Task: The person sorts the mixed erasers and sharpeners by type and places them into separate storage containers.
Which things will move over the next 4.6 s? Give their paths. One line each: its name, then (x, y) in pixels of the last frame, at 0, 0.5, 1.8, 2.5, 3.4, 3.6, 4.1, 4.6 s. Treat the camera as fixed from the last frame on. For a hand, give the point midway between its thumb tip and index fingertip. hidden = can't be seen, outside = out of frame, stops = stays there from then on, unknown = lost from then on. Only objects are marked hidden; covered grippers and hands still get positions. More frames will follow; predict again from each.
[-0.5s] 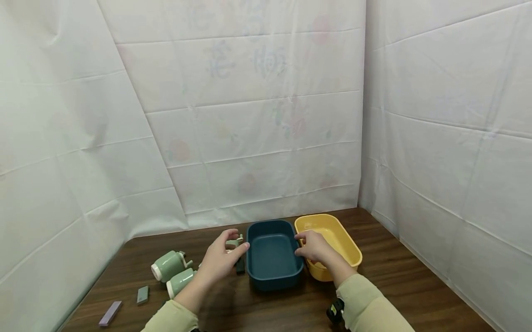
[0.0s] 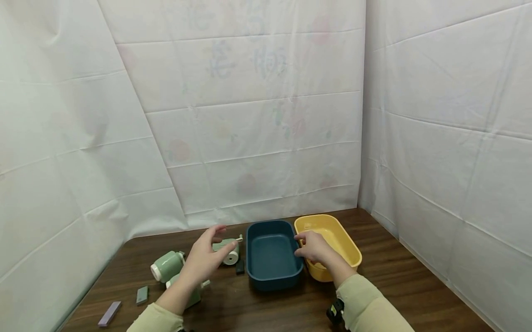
green hand-crank pencil sharpener: (190, 294) (190, 294) (190, 294) (186, 288) (186, 287) (187, 284) (196, 267) (208, 255)
left hand: (224, 233) (209, 237) (189, 261) (187, 276) (185, 279) (186, 276) (193, 258) (205, 245)

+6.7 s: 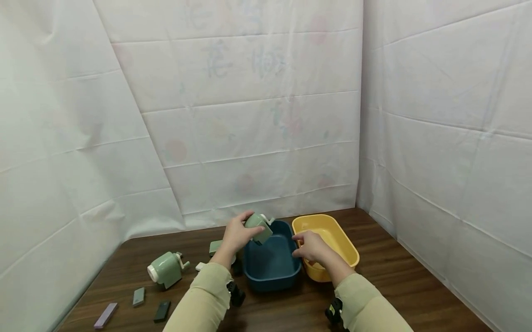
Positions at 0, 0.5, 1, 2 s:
green hand-crank pencil sharpener: (258, 228) (269, 237) (273, 241) (273, 247)
left hand: (252, 220) (264, 230) (269, 233) (269, 225)

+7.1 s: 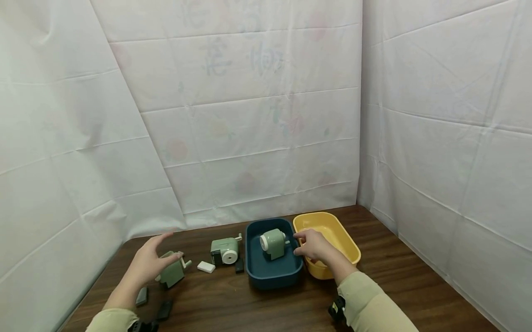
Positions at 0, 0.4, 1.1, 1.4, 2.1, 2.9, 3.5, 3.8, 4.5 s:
green hand-crank pencil sharpener: (170, 269) (170, 269) (169, 268) (169, 268) (169, 268) (172, 263) (178, 254) (183, 250) (200, 242)
left hand: (169, 245) (166, 249) (165, 258) (164, 259) (163, 260) (167, 255) (172, 247) (178, 243) (194, 234)

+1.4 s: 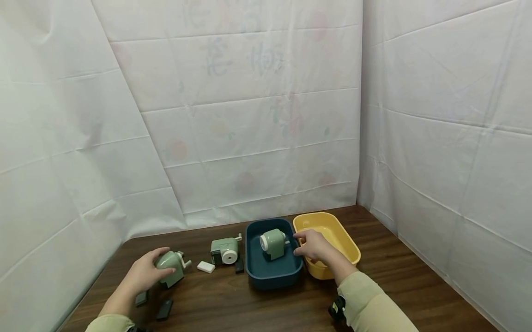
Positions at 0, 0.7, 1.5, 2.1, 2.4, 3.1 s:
green hand-crank pencil sharpener: (169, 268) (169, 268) (172, 263) (178, 254) (183, 250) (201, 242)
left hand: (164, 259) (163, 260) (167, 255) (172, 247) (178, 243) (194, 234)

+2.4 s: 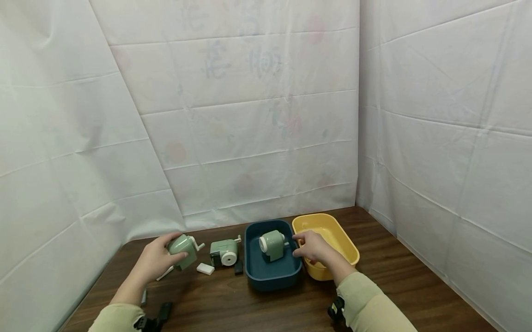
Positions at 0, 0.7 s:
green hand-crank pencil sharpener: (182, 252) (200, 243)
left hand: (177, 245) (193, 235)

